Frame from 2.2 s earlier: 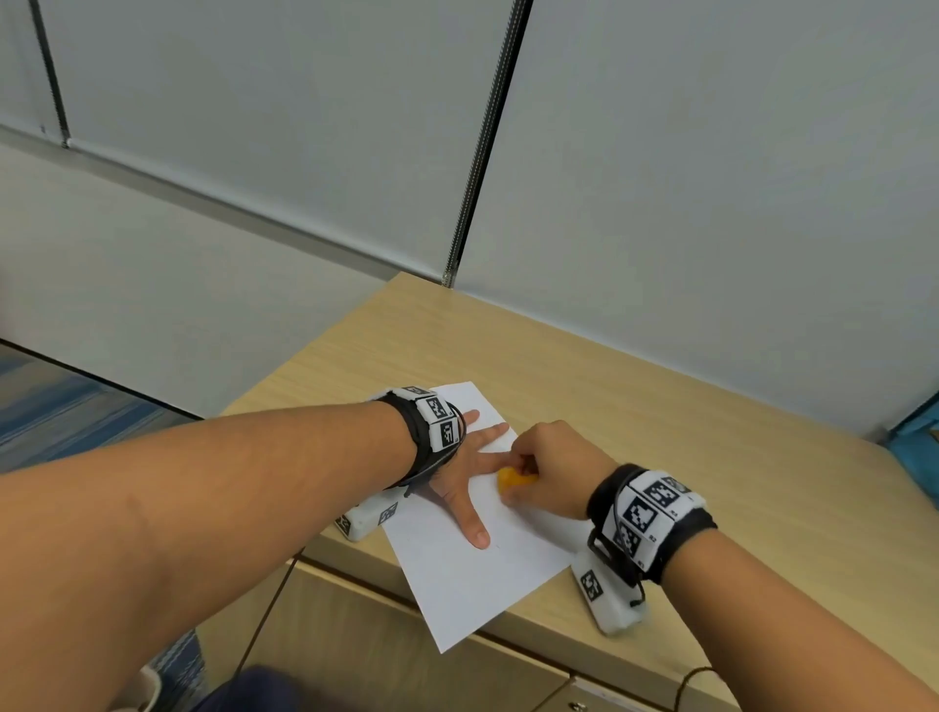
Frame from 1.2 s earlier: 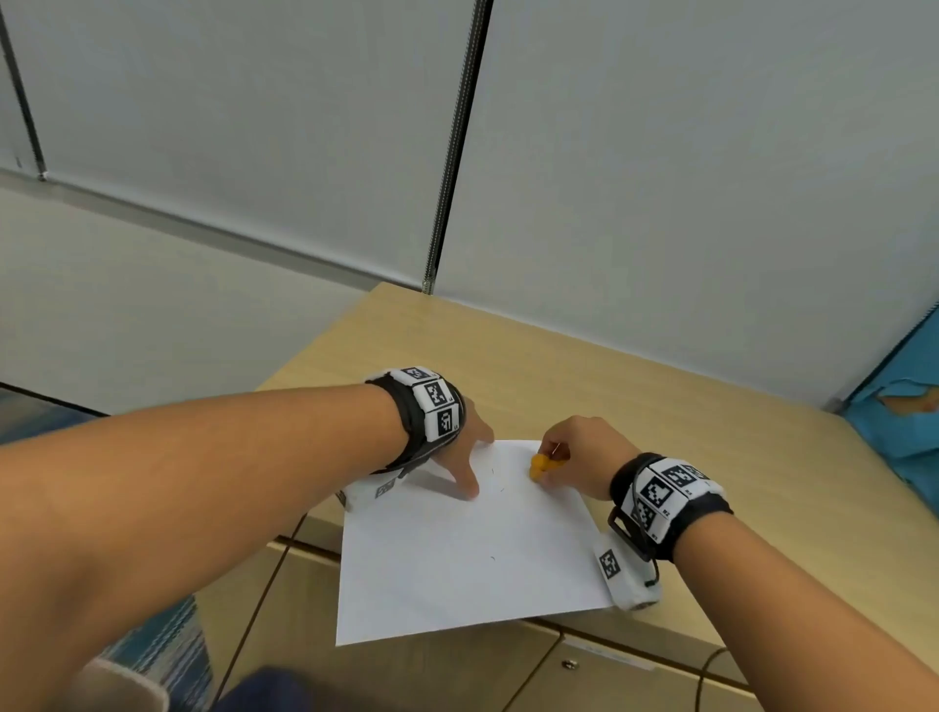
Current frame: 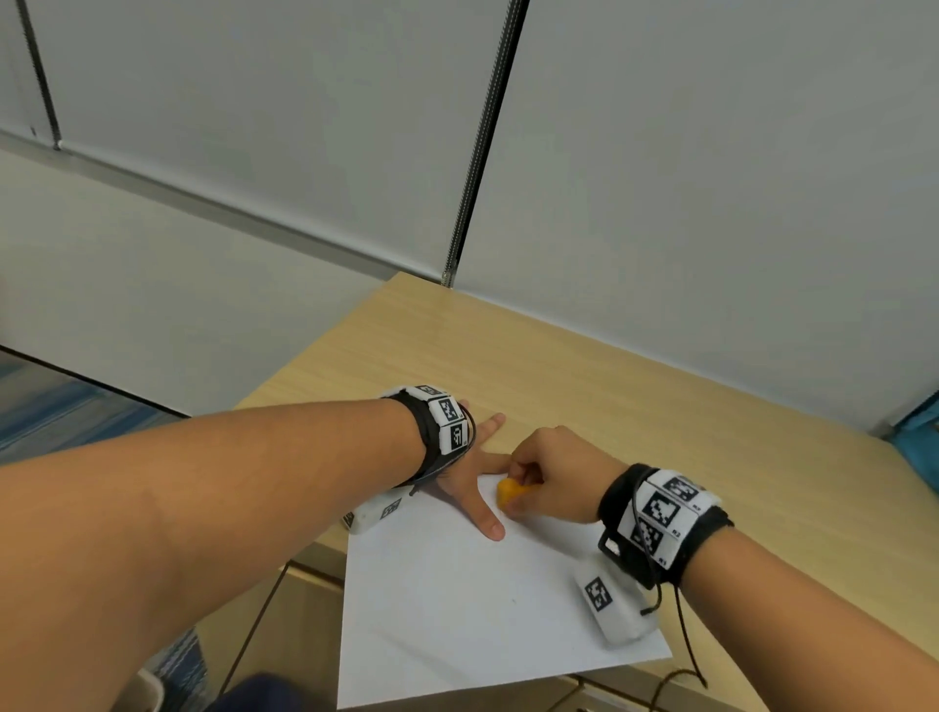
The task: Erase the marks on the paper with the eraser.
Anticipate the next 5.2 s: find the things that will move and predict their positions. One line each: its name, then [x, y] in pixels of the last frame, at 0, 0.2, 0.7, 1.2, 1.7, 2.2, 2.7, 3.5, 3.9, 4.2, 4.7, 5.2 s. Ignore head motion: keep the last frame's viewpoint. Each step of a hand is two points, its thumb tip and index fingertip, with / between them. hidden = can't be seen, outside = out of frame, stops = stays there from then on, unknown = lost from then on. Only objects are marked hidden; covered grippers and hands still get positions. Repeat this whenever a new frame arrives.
white sheet of paper: [481, 575] [483, 574] [484, 573] [486, 565] [491, 539] [483, 519] [490, 520] [509, 540] stops
orange eraser: [511, 492] [529, 469] [519, 479] [604, 450] [596, 524] [589, 517] [599, 522] [507, 453] [494, 451] [504, 444] [476, 465] [475, 478]
left hand: [499, 537]/[526, 454] [500, 535]/[530, 451] [502, 537]/[529, 452] [501, 538]/[532, 455] [566, 501]/[566, 447] [501, 517]/[523, 478] [441, 500]/[459, 436] [465, 507]/[511, 441] [458, 513]/[498, 438] stops
right hand: [508, 497]/[525, 499] [526, 473]/[542, 479] [520, 481]/[539, 486] [594, 451]/[603, 458] [590, 531]/[602, 522] [584, 521]/[601, 514] [590, 523]/[609, 519] [501, 448]/[517, 464] [487, 451]/[505, 459] [495, 443]/[515, 452] [468, 468]/[480, 475] [468, 480]/[490, 488]

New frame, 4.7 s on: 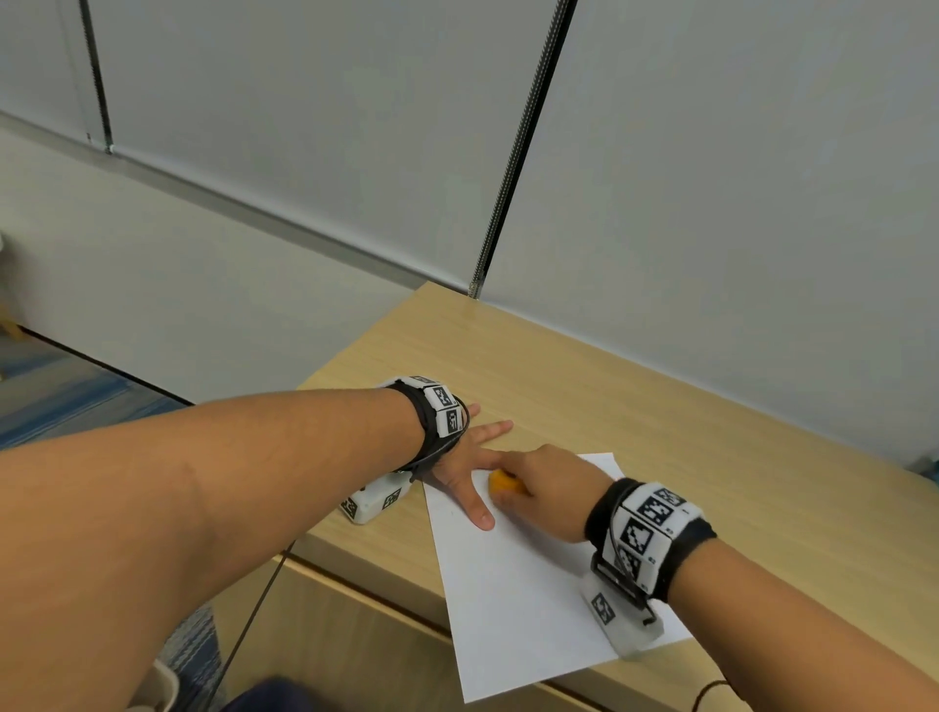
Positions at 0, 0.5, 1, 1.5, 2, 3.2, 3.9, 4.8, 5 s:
white sheet of paper: [538, 561] [538, 562] [542, 561] [539, 561] [541, 557] [544, 543] stops
orange eraser: [503, 482] [502, 495] [520, 475] [513, 494] [522, 497] [570, 515] [514, 527] [543, 510] [510, 539]
left hand: [483, 530]/[523, 454] [485, 532]/[526, 452] [487, 533]/[523, 452] [484, 530]/[525, 452] [488, 533]/[527, 453] [509, 582]/[524, 476] [494, 589]/[534, 484] stops
right hand: [496, 485]/[507, 492] [496, 497]/[517, 507] [511, 476]/[527, 485] [507, 498]/[530, 509] [513, 501]/[539, 510] [560, 514]/[582, 527] [513, 520]/[527, 536] [536, 507]/[562, 527] [505, 538]/[529, 559]

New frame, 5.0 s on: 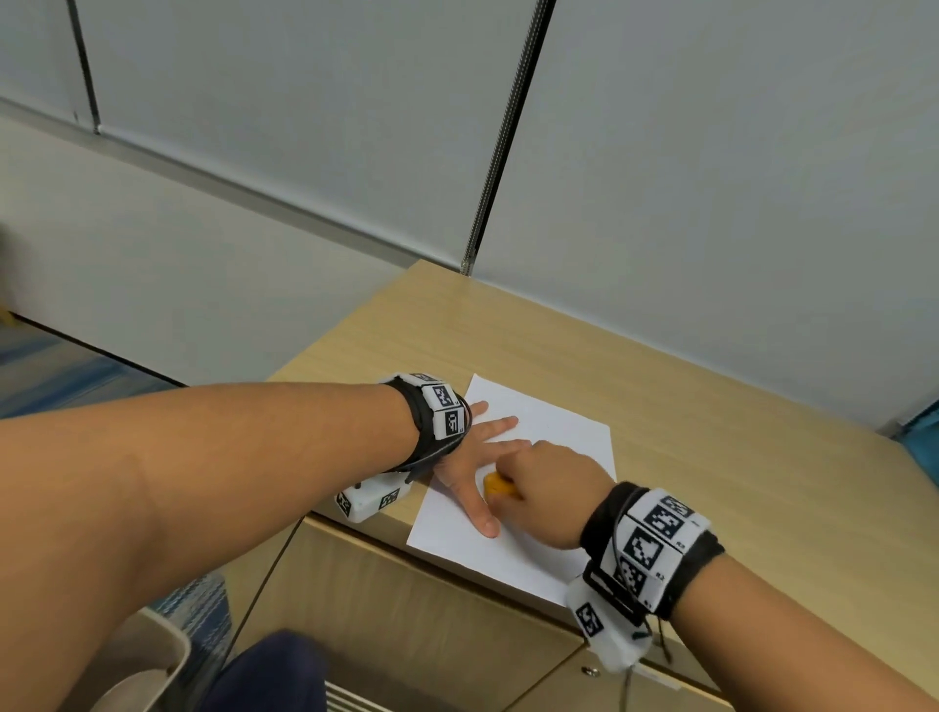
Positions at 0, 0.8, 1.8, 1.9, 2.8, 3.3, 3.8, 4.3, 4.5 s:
white sheet of paper: [525, 490] [511, 491] [510, 504] [508, 503] hidden hidden [511, 504] stops
orange eraser: [499, 486] [567, 452] [512, 456] [510, 453] [513, 460] [518, 487] [522, 495] [524, 497] [516, 469]
left hand: [485, 531]/[524, 438] [451, 496]/[538, 447] [468, 512]/[524, 447] [467, 513]/[523, 447] unknown
right hand: [495, 486]/[516, 503] [559, 453]/[585, 469] [503, 464]/[523, 468] [500, 462]/[518, 466] [505, 470]/[523, 476] [509, 501]/[536, 501] [512, 508]/[534, 509] [513, 508]/[533, 508] [508, 483]/[519, 489]

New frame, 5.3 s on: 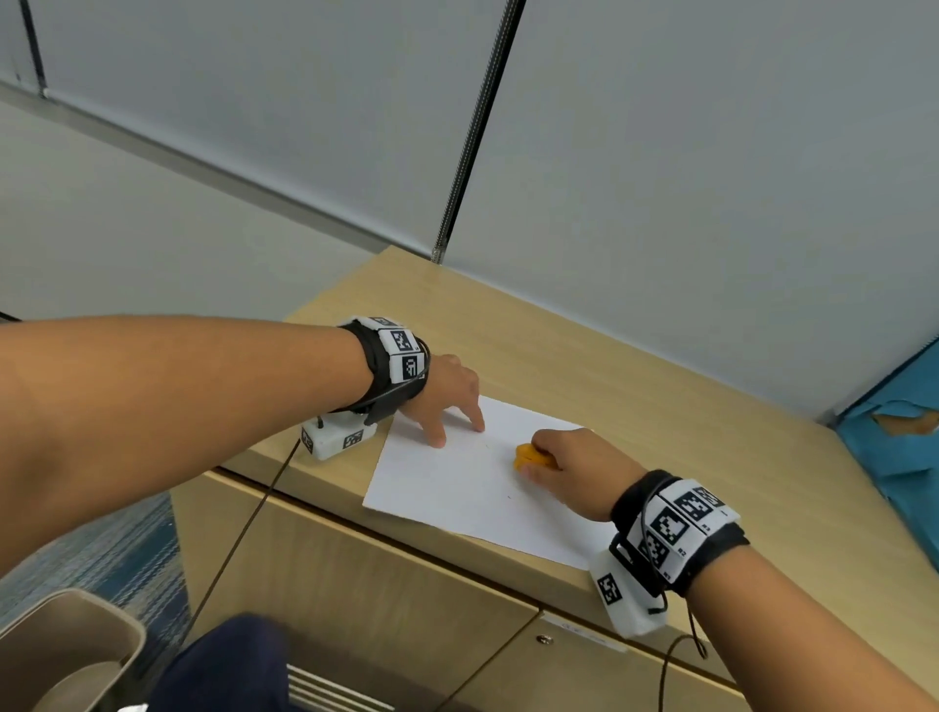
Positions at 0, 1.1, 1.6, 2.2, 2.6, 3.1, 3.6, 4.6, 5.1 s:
orange eraser: [531, 458] [489, 464] [501, 475] [505, 496] [501, 488] [507, 499] [512, 504] [496, 476] [480, 485]
left hand: [452, 445]/[486, 422] [439, 490]/[485, 423] [437, 490]/[486, 424] [438, 489]/[488, 424] [438, 489]/[488, 423] [437, 488]/[488, 422] [446, 495]/[489, 424] [437, 500]/[489, 423] [439, 502]/[490, 422]
right hand: [522, 459]/[546, 473] [482, 476]/[498, 476] [493, 486]/[513, 487] [499, 511]/[521, 508] [493, 501]/[514, 500] [501, 513]/[525, 515] [503, 515]/[526, 514] [484, 483]/[520, 495] [471, 492]/[506, 498]

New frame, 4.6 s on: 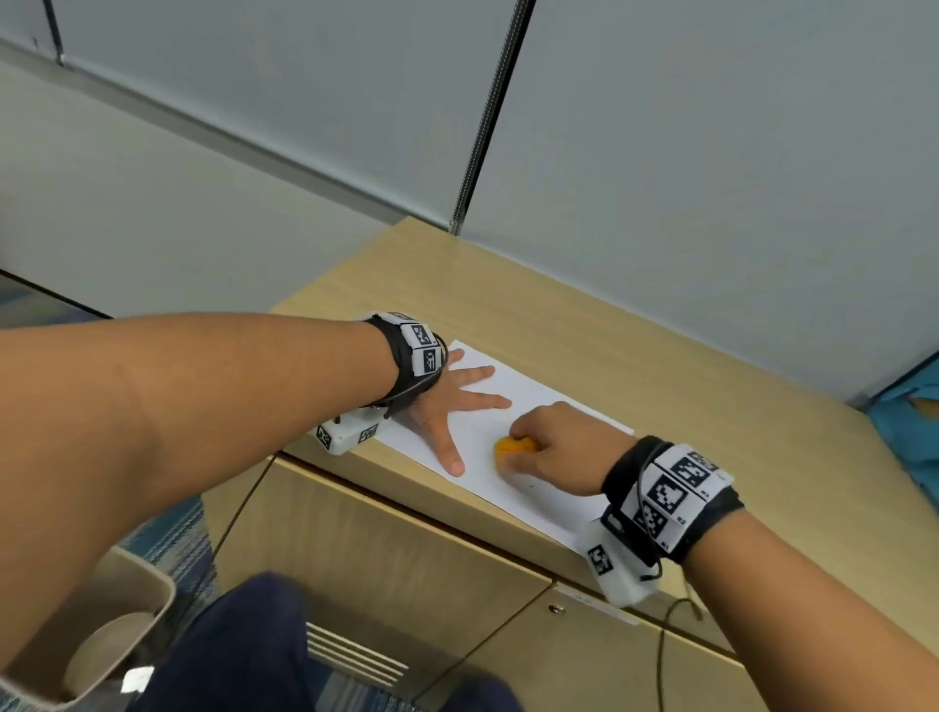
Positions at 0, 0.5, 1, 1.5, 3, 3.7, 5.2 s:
white sheet of paper: [512, 451] [510, 449] [511, 446] [510, 444] [519, 435] [515, 444] [485, 412]
orange eraser: [512, 448] [496, 456] [501, 437] [501, 437] [647, 416] [634, 449] [510, 478]
left hand: [452, 470]/[506, 396] [454, 473]/[506, 395] [455, 471]/[504, 394] [460, 473]/[506, 391] [466, 477]/[507, 393] [436, 410]/[471, 361] [480, 502]/[539, 440]
right hand: [500, 455]/[536, 467] [486, 463]/[522, 470] [489, 440]/[523, 455] [491, 437]/[523, 453] [639, 418]/[655, 444] [631, 458]/[641, 477] [502, 486]/[511, 480]

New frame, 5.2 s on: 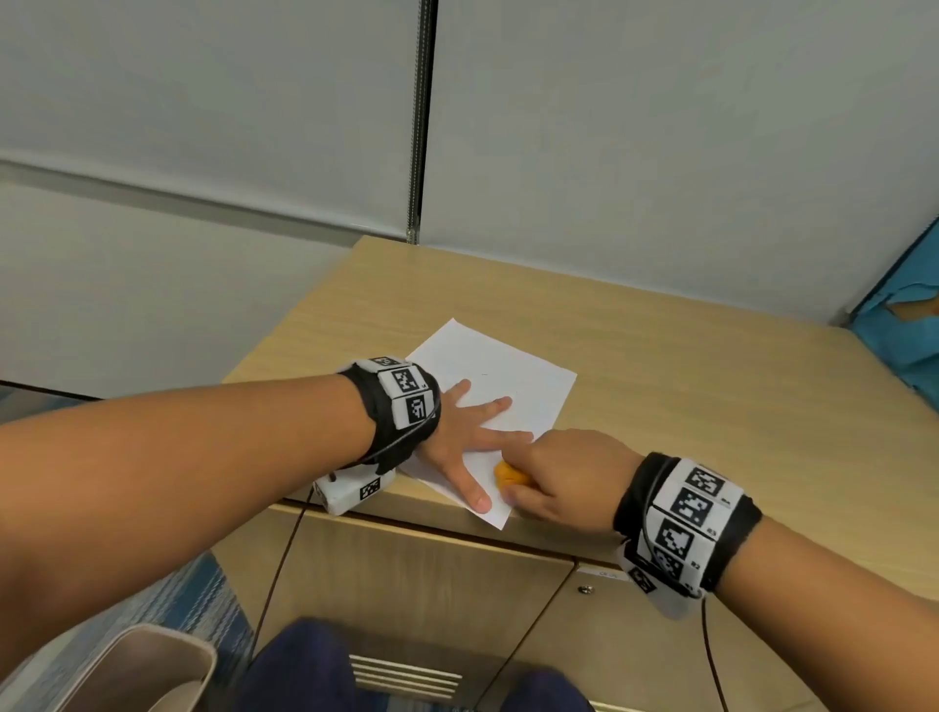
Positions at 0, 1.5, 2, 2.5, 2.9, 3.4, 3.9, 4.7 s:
white sheet of paper: [472, 414] [473, 414] [473, 417] [472, 416] [460, 403] [444, 418] stops
orange eraser: [509, 474] [501, 433] [485, 442] [476, 453] [501, 423] [514, 429] [490, 466] [519, 429]
left hand: [485, 504]/[532, 430] [475, 511]/[513, 420] [471, 511]/[505, 415] [472, 514]/[500, 405] [470, 485]/[499, 410] [468, 488]/[517, 415] [461, 495]/[519, 421] [468, 497]/[521, 418]
right hand: [503, 483]/[511, 475] [493, 441]/[509, 442] [478, 449]/[487, 443] [462, 465]/[457, 444] [495, 429]/[519, 432] [506, 432]/[530, 438] [486, 465]/[504, 464] [510, 433]/[537, 439]

